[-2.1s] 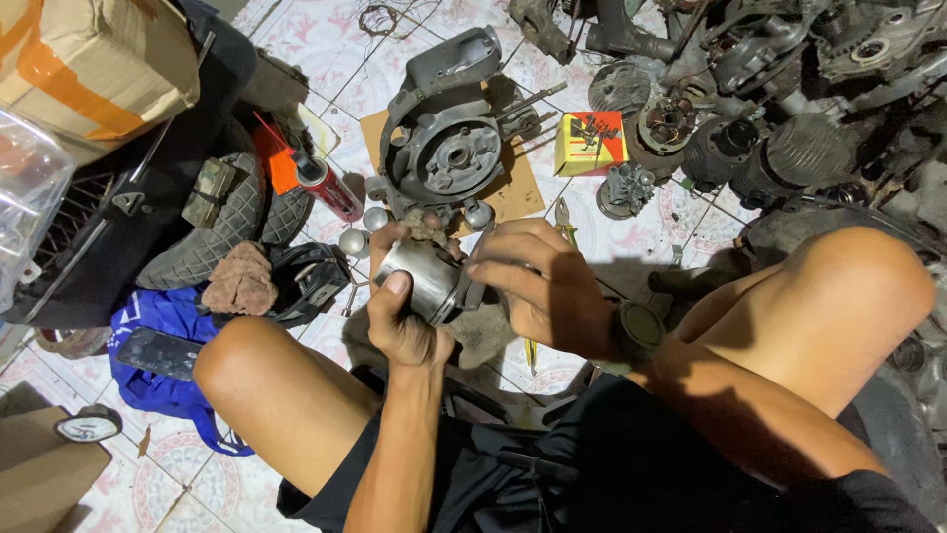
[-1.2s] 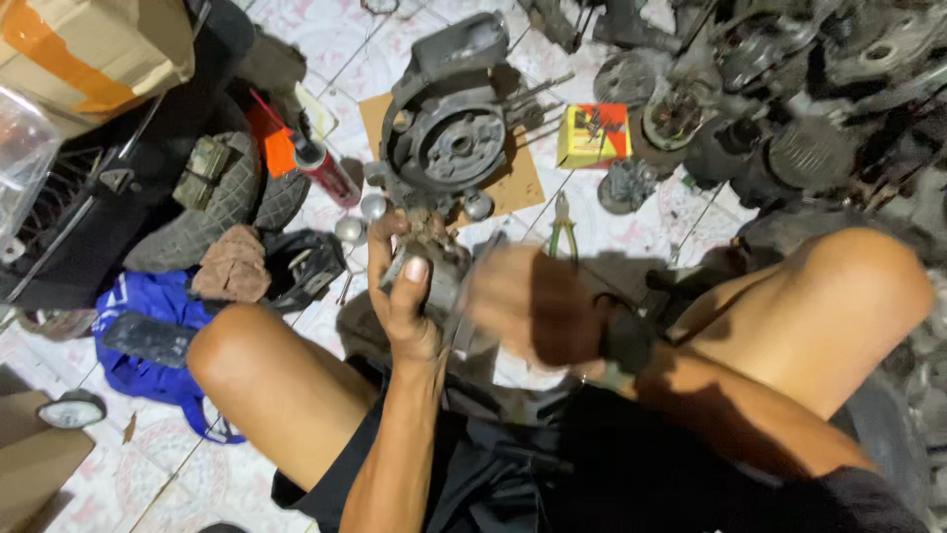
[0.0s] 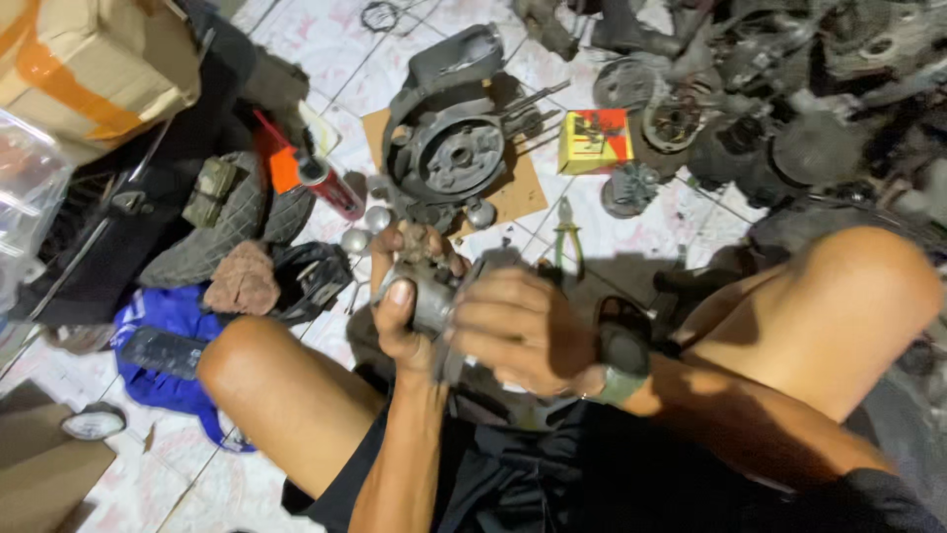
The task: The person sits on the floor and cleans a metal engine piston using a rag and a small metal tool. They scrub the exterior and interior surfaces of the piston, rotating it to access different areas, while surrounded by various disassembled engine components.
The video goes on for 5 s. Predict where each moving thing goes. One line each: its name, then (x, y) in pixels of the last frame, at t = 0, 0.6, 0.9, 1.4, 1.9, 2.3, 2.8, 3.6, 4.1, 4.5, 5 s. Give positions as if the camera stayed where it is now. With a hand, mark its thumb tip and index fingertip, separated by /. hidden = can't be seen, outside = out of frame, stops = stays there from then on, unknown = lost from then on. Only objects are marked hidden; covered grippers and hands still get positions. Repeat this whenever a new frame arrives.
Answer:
metal engine piston: (426, 301) (422, 296) (431, 287) (466, 264) (445, 273) (445, 278) (444, 277) (455, 282) (450, 287) (447, 287) (446, 296)
dirty grey-brown rag: (420, 244) (489, 308) (491, 305) (507, 306) (484, 331) (483, 334) (489, 335) (499, 338) (501, 335) (500, 340) (501, 322)
small flat metal file: (457, 317) (497, 254) (486, 250) (522, 226) (472, 287) (476, 278) (465, 303) (495, 276) (495, 277) (480, 292) (528, 230)
left hand: (403, 294)/(403, 245) (378, 301)/(394, 224) (386, 292)/(393, 229) (441, 255)/(441, 224) (422, 256)/(439, 234) (419, 251)/(439, 239) (417, 248)/(433, 243) (425, 253)/(448, 244) (410, 267)/(438, 245) (413, 269)/(440, 248) (391, 285)/(432, 256)
right hand: (500, 302)/(465, 284) (514, 238)/(497, 246) (500, 265)/(483, 257) (524, 235)/(513, 222) (498, 297)/(472, 317) (510, 335)/(473, 302) (491, 368)/(463, 352) (507, 320)/(481, 302) (499, 308)/(479, 302) (503, 329)/(468, 319) (543, 223)/(520, 232)

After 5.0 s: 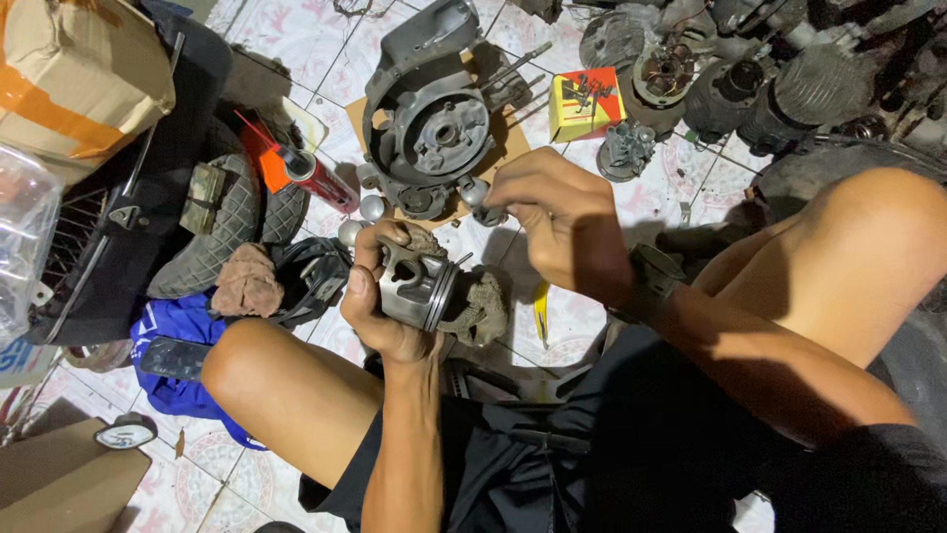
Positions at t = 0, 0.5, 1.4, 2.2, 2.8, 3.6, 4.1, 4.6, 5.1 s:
metal engine piston: (419, 287) (427, 290) (437, 294) (437, 289) (437, 290) (424, 241) (421, 246) (425, 253) (426, 265)
dirty grey-brown rag: (476, 308) (481, 306) (484, 302) (485, 316) (480, 357) (477, 318) (485, 343) (491, 342) (497, 367)
small flat metal file: (493, 213) (480, 231) (477, 239) (443, 268) (471, 246) (478, 206) (443, 258) (464, 269) (437, 317)
left hand: (360, 281)/(402, 248) (372, 291)/(416, 249) (382, 302)/(420, 242) (358, 277)/(429, 244) (376, 234)/(460, 241) (354, 239)/(443, 193) (359, 236)/(435, 209) (372, 261)/(432, 214) (384, 276)/(393, 257)
right hand: (508, 204)/(485, 216) (491, 229)/(475, 229) (475, 259)/(460, 244) (485, 281)/(444, 279) (466, 261)/(449, 252) (481, 218)/(478, 203) (450, 300)/(432, 295) (486, 263)/(478, 250) (444, 309)/(460, 324)

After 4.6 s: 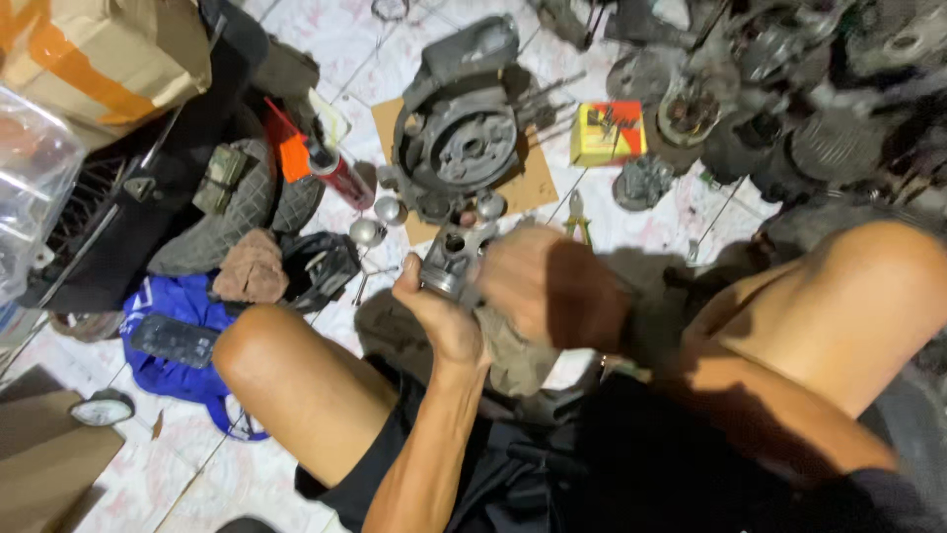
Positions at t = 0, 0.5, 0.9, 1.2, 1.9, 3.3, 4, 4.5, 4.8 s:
dirty grey-brown rag: (513, 355) (511, 381) (515, 383) (520, 351) (522, 372) (515, 364) (507, 350) (519, 317) (516, 319)
small flat metal file: (479, 278) (456, 324) (456, 316) (484, 264) (469, 293) (478, 288) (466, 271) (579, 198) (534, 238)
left hand: (403, 262)/(466, 221) (410, 278)/(415, 259) (400, 271)/(446, 249) (401, 262)/(445, 245) (399, 249)/(454, 225) (410, 252)/(473, 223) (391, 241)/(456, 203) (406, 268)/(468, 207) (396, 263)/(462, 212)
right hand: (503, 275)/(495, 262) (465, 317)/(479, 334) (483, 313)/(467, 301) (505, 328)/(471, 298) (501, 326)/(460, 297) (512, 326)/(466, 301) (507, 309)/(465, 285) (590, 212)/(582, 198) (548, 252)/(524, 244)

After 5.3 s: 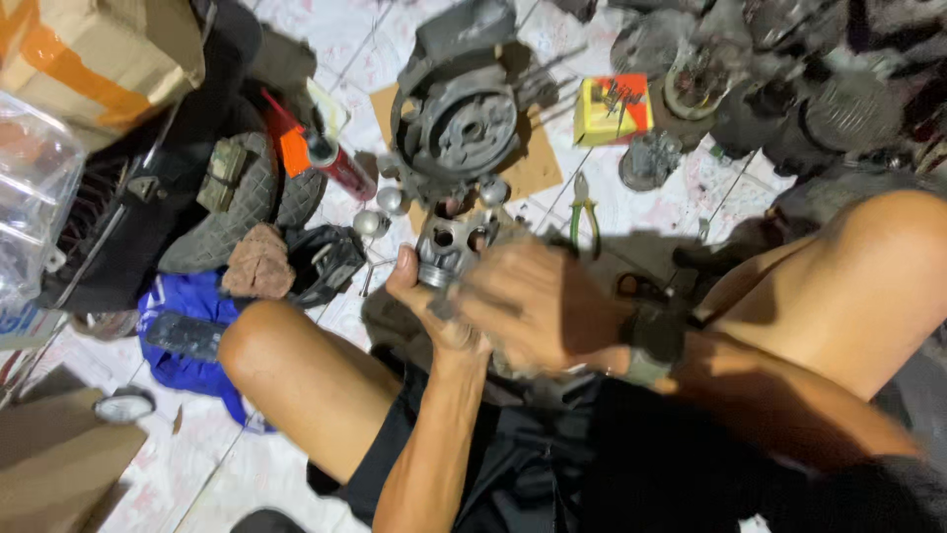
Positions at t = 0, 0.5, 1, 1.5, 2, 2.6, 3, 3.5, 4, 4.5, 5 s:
dirty grey-brown rag: (513, 370) (512, 360) (510, 351) (513, 357) (518, 367) (514, 353) (511, 315) (508, 352) stops
small flat metal file: (456, 293) (457, 287) (474, 296) (470, 298) (456, 291) (501, 266) (557, 198) (469, 292) (463, 293) (472, 289) (479, 293)
left hand: (406, 255)/(464, 226) (403, 259)/(467, 226) (391, 251)/(452, 216) (395, 242)/(465, 214) (406, 242)/(467, 214) (399, 245)/(462, 213) (397, 253)/(450, 208) (398, 249)/(473, 215) (404, 245)/(474, 205) (406, 245)/(474, 210) (403, 248)/(473, 213)
right hand: (485, 309)/(457, 298) (493, 312)/(454, 304) (514, 317)/(468, 302) (527, 322)/(469, 306) (522, 318)/(466, 300) (522, 284)/(474, 280) (571, 211)/(550, 197) (504, 305)/(471, 286) (499, 308)/(462, 308) (516, 321)/(468, 299) (523, 315)/(469, 297)

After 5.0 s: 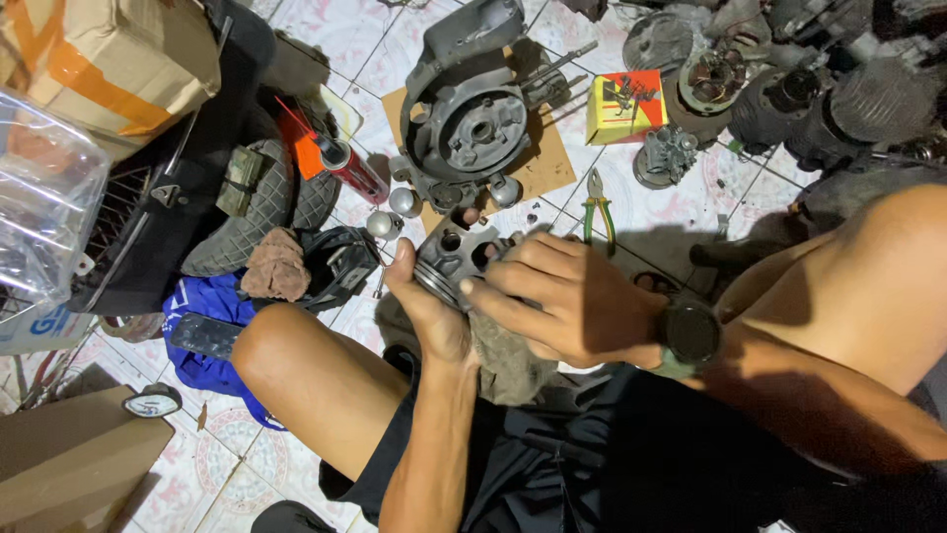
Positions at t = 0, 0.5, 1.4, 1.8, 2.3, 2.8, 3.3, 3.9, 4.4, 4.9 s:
metal engine piston: (453, 259) (462, 256) (453, 256) (466, 257) (463, 236) (483, 234) (485, 244) (458, 260) stops
dirty grey-brown rag: (509, 358) (512, 361) (505, 356) (513, 332) (509, 333) (513, 324) (513, 319) (502, 338) stops
small flat metal file: (471, 295) (469, 290) (469, 290) (533, 196) (525, 238) (534, 199) (528, 195) (491, 252) (481, 257) (478, 269)
left hand: (400, 248)/(471, 211) (408, 249)/(479, 213) (393, 242)/(467, 208) (406, 236)/(481, 215) (399, 231)/(495, 213) (418, 228)/(501, 202) (424, 235)/(487, 205) (419, 270)/(456, 226) (415, 279)/(436, 223) (417, 283)/(440, 228)
right hand: (515, 317)/(463, 298) (524, 322)/(469, 302) (511, 314)/(466, 299) (543, 204)/(522, 193) (522, 256)/(496, 239) (534, 216)/(519, 196) (537, 209)/(520, 190) (511, 290)/(468, 266) (503, 278)/(472, 267) (510, 283)/(469, 272)

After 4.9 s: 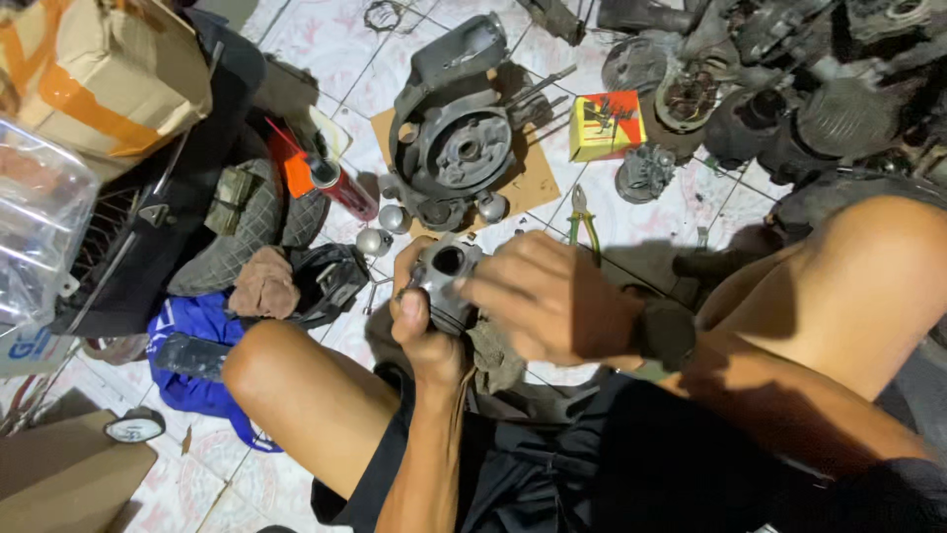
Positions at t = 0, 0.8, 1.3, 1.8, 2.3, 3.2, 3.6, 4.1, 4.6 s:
metal engine piston: (447, 281) (434, 284) (454, 290) (458, 311) (481, 313) (489, 305) (491, 319) (496, 313) (496, 332)
dirty grey-brown rag: (496, 352) (498, 346) (520, 371) (517, 407) (524, 407) (528, 404) (530, 414) (532, 399) (533, 437)
small flat metal file: (471, 284) (564, 164) (572, 267) (525, 336) (534, 301) (530, 310) (534, 315) (536, 290) (526, 342)
left hand: (412, 299)/(434, 246) (370, 293)/(427, 247) (370, 291)/(490, 258) (382, 322)/(455, 257) (416, 317)/(487, 265) (450, 317)/(488, 267) (450, 316)/(483, 273) (452, 319)/(482, 285) (457, 328)/(492, 288)
right hand: (502, 297)/(462, 287) (567, 183)/(550, 171) (577, 280)/(579, 267) (525, 355)/(514, 340) (529, 313)/(522, 300) (548, 341)/(514, 335) (519, 330)/(498, 326) (551, 383)/(519, 343) (571, 332)/(545, 346)

